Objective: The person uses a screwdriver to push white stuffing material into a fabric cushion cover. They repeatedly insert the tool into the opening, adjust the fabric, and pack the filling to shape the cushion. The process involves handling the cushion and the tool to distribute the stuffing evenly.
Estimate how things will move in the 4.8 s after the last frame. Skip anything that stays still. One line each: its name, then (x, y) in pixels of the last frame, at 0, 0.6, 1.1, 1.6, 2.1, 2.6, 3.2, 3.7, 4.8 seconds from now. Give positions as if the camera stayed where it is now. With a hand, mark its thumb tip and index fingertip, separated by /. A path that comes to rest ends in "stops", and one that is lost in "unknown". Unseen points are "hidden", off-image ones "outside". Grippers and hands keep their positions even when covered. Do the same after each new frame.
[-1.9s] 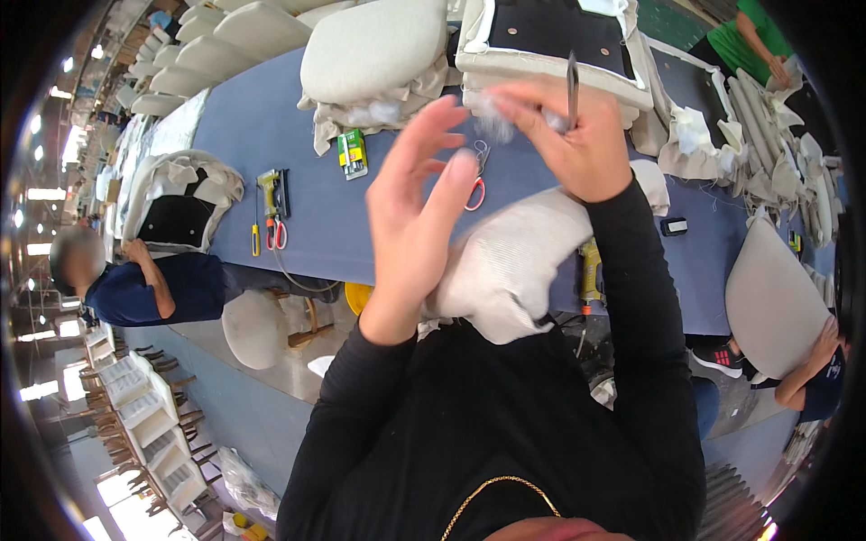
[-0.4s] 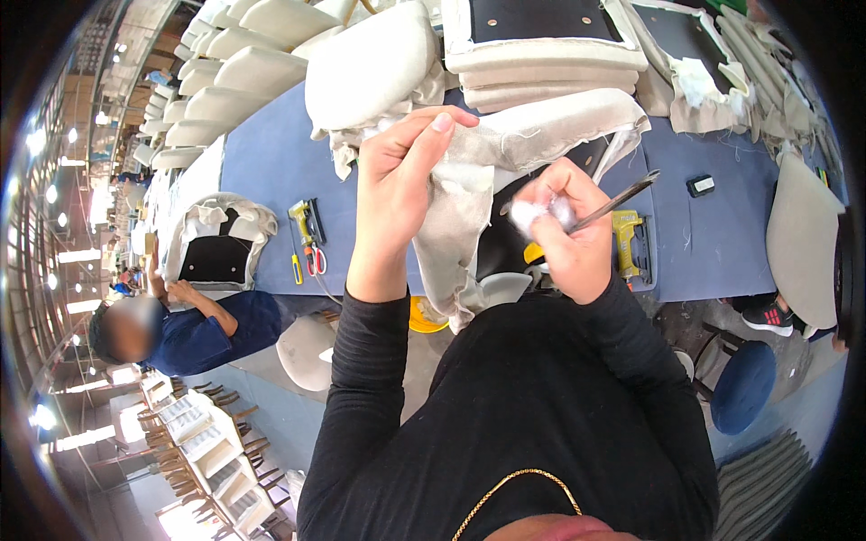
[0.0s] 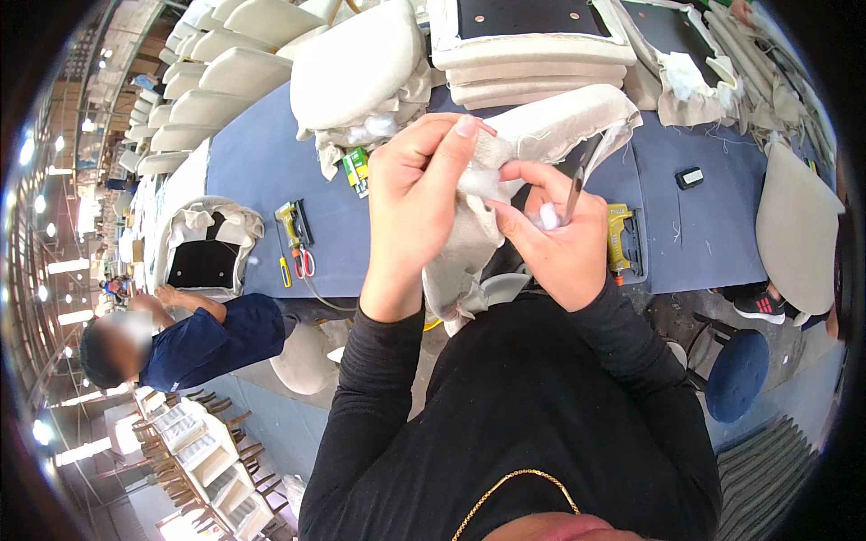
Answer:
beige fabric-covered seat cushion: (521, 189) (552, 186) (584, 212) (506, 286) (497, 268) (507, 224) (508, 176) (508, 198) (477, 202)
yellow-handled screwdriver: (571, 206) (593, 221) (637, 318) (609, 144) (606, 118) (589, 107) (626, 196) (593, 227) (539, 274)
tuft of white stuffing: (487, 184) (526, 199) (668, 326) (565, 168) (560, 97) (539, 88) (577, 152) (515, 176) (434, 185)
tuft of white stuffing: hidden hidden hidden hidden (424, 173) (439, 217) (418, 144) (403, 140) (369, 181)
left hand: (469, 127)/(485, 135) (510, 132)/(517, 143) (581, 202)/(577, 201) (510, 203)/(487, 147) (427, 178)/(423, 159) (474, 223)/(438, 220) (465, 131)/(462, 98) (443, 116)/(438, 123) (402, 154)/(402, 161)
right hand: (489, 206)/(506, 182) (522, 210)/(520, 216) (679, 343)/(657, 348) (547, 120)/(534, 151) (556, 88)/(523, 87) (539, 60)/(518, 82) (583, 161)/(584, 146) (531, 200)/(524, 184) (551, 316)/(542, 281)

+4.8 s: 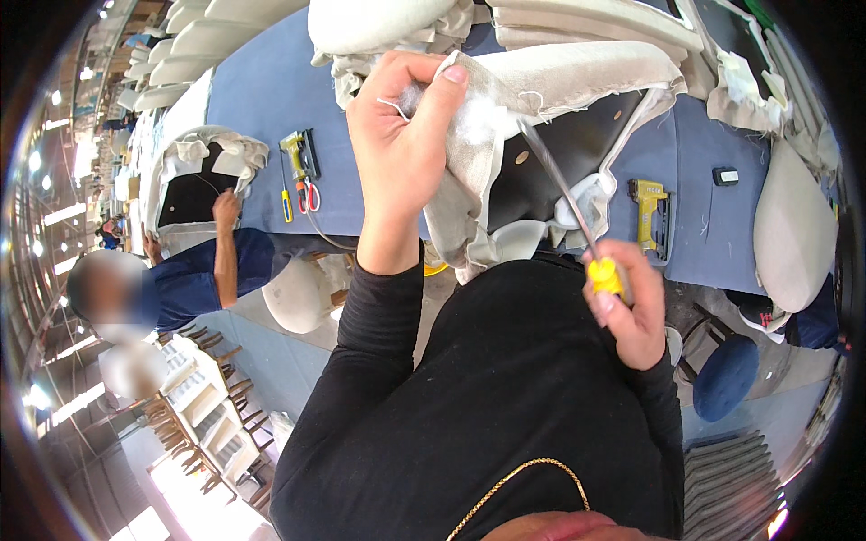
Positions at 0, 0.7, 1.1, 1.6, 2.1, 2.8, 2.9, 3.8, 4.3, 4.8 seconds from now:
beige fabric-covered seat cushion: (541, 149) (565, 141) (557, 141) (564, 136) (576, 130) (614, 191) (617, 193) (631, 256) (624, 242) (625, 221)
yellow-handled screwdriver: (589, 243) (560, 206) (566, 213) (564, 213) (592, 229) (683, 336) (683, 338) (700, 394) (695, 378) (699, 380)
tuft of white stuffing: (480, 119) (475, 130) (465, 129) (465, 128) hidden hidden hidden hidden hidden hidden
tuft of white stuffing: (407, 101) hidden hidden hidden (423, 152) (515, 201) (527, 215) hidden hidden hidden
left hand: (456, 74)/(452, 83) (464, 95)/(467, 96) (444, 80)/(454, 77) (436, 84)/(449, 78) (500, 175)/(497, 91) (538, 222)/(570, 149) (554, 244)/(585, 151) (595, 341)/(644, 233) (577, 313)/(627, 205) (591, 313)/(621, 212)
right hand: (596, 294)/(591, 252) (571, 232)/(570, 203) (583, 238)/(578, 216) (579, 235)/(576, 211) (608, 249)/(606, 223) (674, 344)/(687, 314) (670, 345)/(685, 315) (678, 406)/(713, 364) (673, 397)/(708, 349) (675, 397)/(710, 349)

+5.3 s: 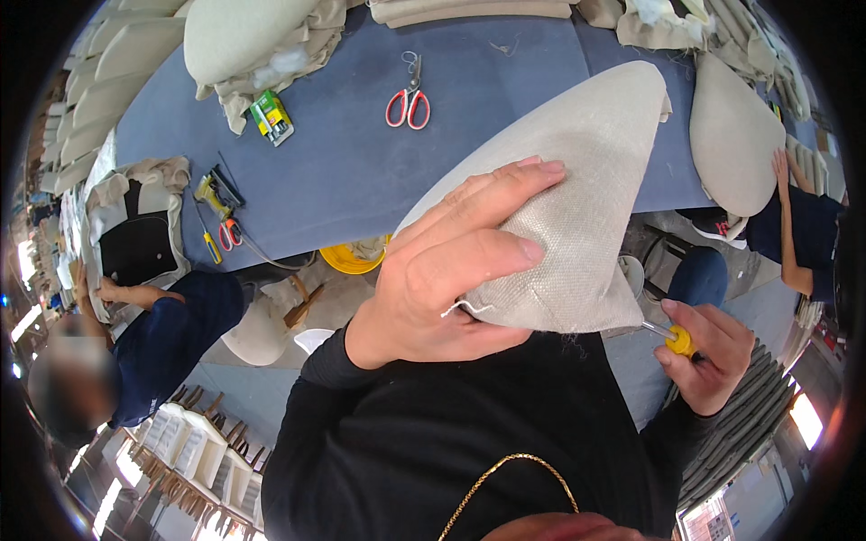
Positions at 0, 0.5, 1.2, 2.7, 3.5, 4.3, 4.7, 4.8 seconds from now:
beige fabric-covered seat cushion: (555, 203) (548, 197) (570, 201) (581, 197) (584, 214) (581, 170) (570, 161) (577, 165)
yellow-handled screwdriver: (666, 334) (659, 346) (670, 334) (711, 165) (720, 206) (714, 147) (704, 132) (700, 136)
tuft of white stuffing: hidden (471, 256) hidden (592, 184) hidden hidden (512, 135) (516, 136)
left hand: (538, 309)/(529, 254) (536, 312)/(524, 277) (538, 292)/(561, 241) (600, 275)/(671, 216) (630, 300)/(689, 215) (601, 233)/(598, 105) (587, 208)/(588, 74) (593, 214)/(602, 81)
right hand: (646, 356)/(671, 300) (639, 366)/(663, 314) (655, 356)/(671, 306) (693, 155)/(667, 150) (691, 220)/(678, 208) (688, 177)/(670, 153) (661, 158)/(660, 141) (657, 164)/(658, 143)

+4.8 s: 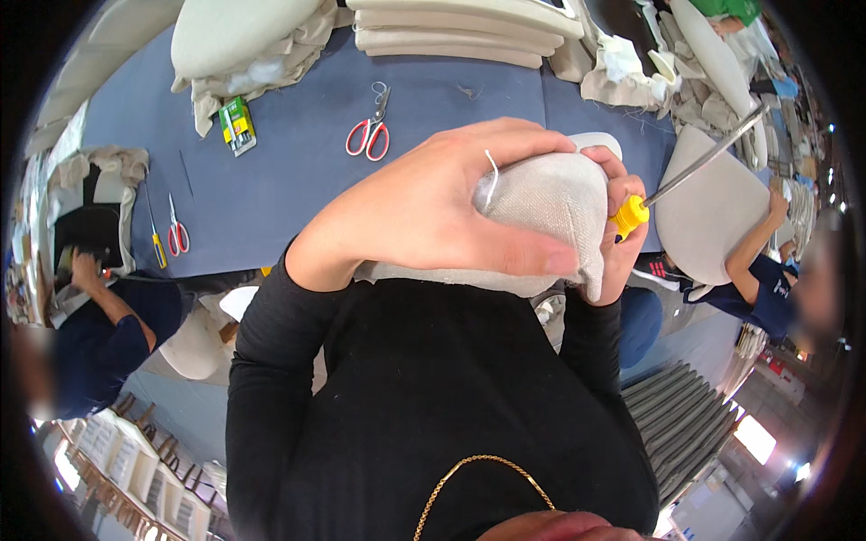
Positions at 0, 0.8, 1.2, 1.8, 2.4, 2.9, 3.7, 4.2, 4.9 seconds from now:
beige fabric-covered seat cushion: (528, 216) (510, 237) (479, 277) (480, 264) (480, 264) (480, 264) (512, 217) (511, 232) (532, 187)
yellow-handled screwdriver: (647, 203) (657, 243) (716, 201) (554, 82) (447, 63) (519, 107) (480, 3) (385, 150) (459, 209)
tuft of white stuffing: (483, 192) (487, 298) (393, 169) (522, 99) (545, 85) (588, 102) (573, 186) (575, 194) (675, 208)
small wisp of white stuffing: hidden hidden hidden hidden hidden hidden (541, 3) (458, 126) (542, 225)
left hand: (542, 268)/(567, 151) (528, 289)/(527, 200) (456, 145)/(481, 149) (523, 56)/(529, 27) (490, 7)/(491, 7) (569, 114)/(560, 108) (530, 19)/outside (451, 147)/(436, 128) (521, 237)/(518, 213)
right hand: (604, 226)/(607, 205) (616, 251)/(616, 236) (732, 201)/(670, 202) (496, 117)/(506, 103) (559, 81)/(524, 79) (597, 92)/(580, 87) (546, 312)/(588, 201) (527, 322)/(570, 247) (614, 174)/(629, 161)

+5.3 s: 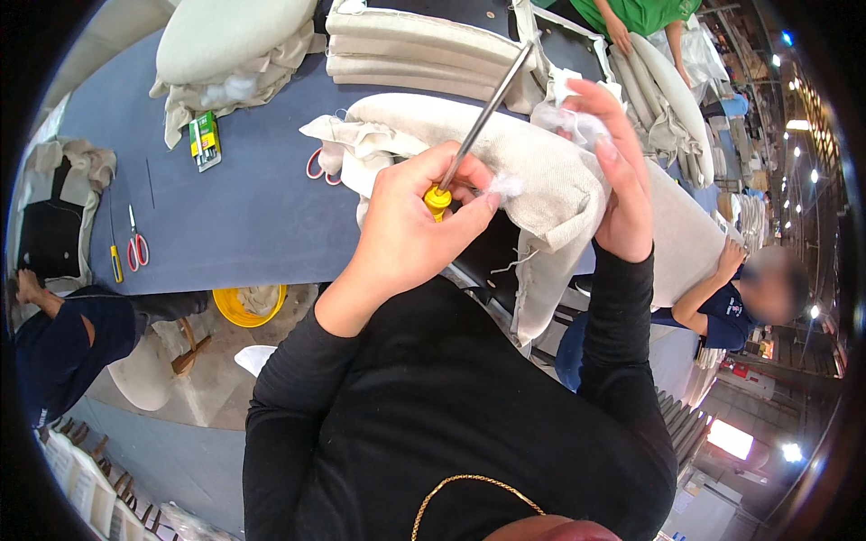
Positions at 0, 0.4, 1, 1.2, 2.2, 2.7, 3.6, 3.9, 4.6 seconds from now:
beige fabric-covered seat cushion: (494, 196) (490, 193) (486, 185) (487, 186) (477, 176) (478, 175) (475, 218) (470, 231) (463, 240)
yellow-handled screwdriver: (447, 181) (437, 164) (409, 136) (416, 145) (455, 157) (434, 163) (431, 245) (420, 269) (401, 295)
tuft of white stuffing: (575, 124) (619, 156) (605, 178) (601, 185) (604, 125) (606, 123) (607, 224) (599, 244) (605, 256)
small wisp of white stuffing: (505, 187) (491, 168) (465, 119) (479, 136) hidden hidden hidden hidden hidden
left hand: (491, 198)/(481, 193) (485, 180)/(473, 171) (463, 139)/(452, 125) (469, 156)/(464, 139) (442, 171)/(442, 156) (432, 172)/(432, 161) (424, 252)/(427, 238) (416, 279)/(417, 261) (394, 302)/(393, 285)
right hand: (584, 160)/(564, 102) (616, 129)/(622, 94) (537, 191)/(550, 156) (553, 164)/(561, 146) (561, 109)/(563, 97) (567, 106)/(562, 95) (538, 308)/(561, 191) (524, 319)/(553, 213) (525, 330)/(584, 217)

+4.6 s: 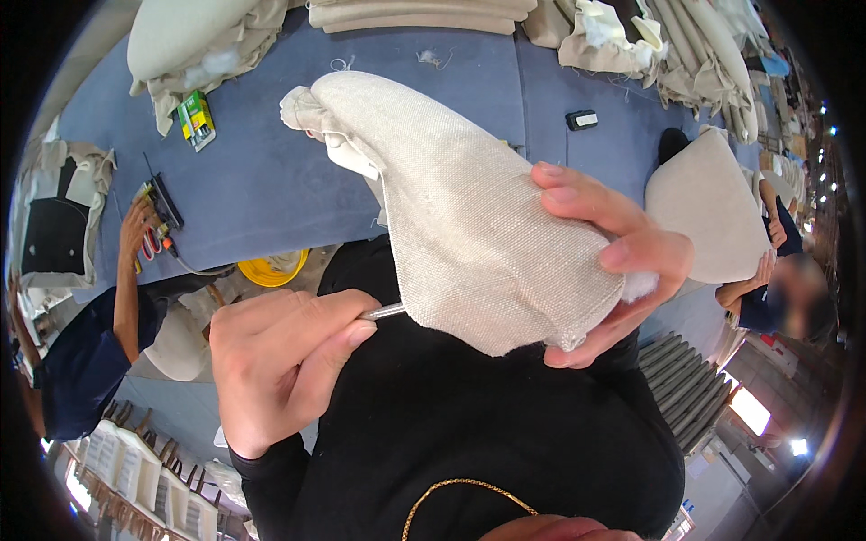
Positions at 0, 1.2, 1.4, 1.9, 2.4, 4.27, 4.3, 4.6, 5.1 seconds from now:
beige fabric-covered seat cushion: (467, 216) (415, 234) (432, 220) (463, 199) (488, 184) (474, 160) (476, 154) (514, 124) (504, 135)
yellow-handled screwdriver: (372, 315) (336, 342) (304, 341) (323, 270) (314, 264) outside outside outside (494, 89)
tuft of white stuffing: (639, 284) (587, 292) (603, 276) (608, 263) (619, 231) (618, 136) (618, 136) hidden hidden
left hand: (365, 322)/(360, 305) (335, 347)/(330, 334) (292, 342)/(287, 328) (317, 277)/(325, 276) (310, 273)/(322, 266) outside outside (527, 7)/outside (530, 87)/(511, 70)
right hand: (527, 352)/(614, 237) (492, 385)/(569, 250) (498, 366)/(585, 227) (505, 324)/(555, 237) (524, 292)/(564, 212) (586, 206)/(608, 132) (551, 207)/(587, 128) (597, 68)/(627, 52) (590, 49)/(606, 44)

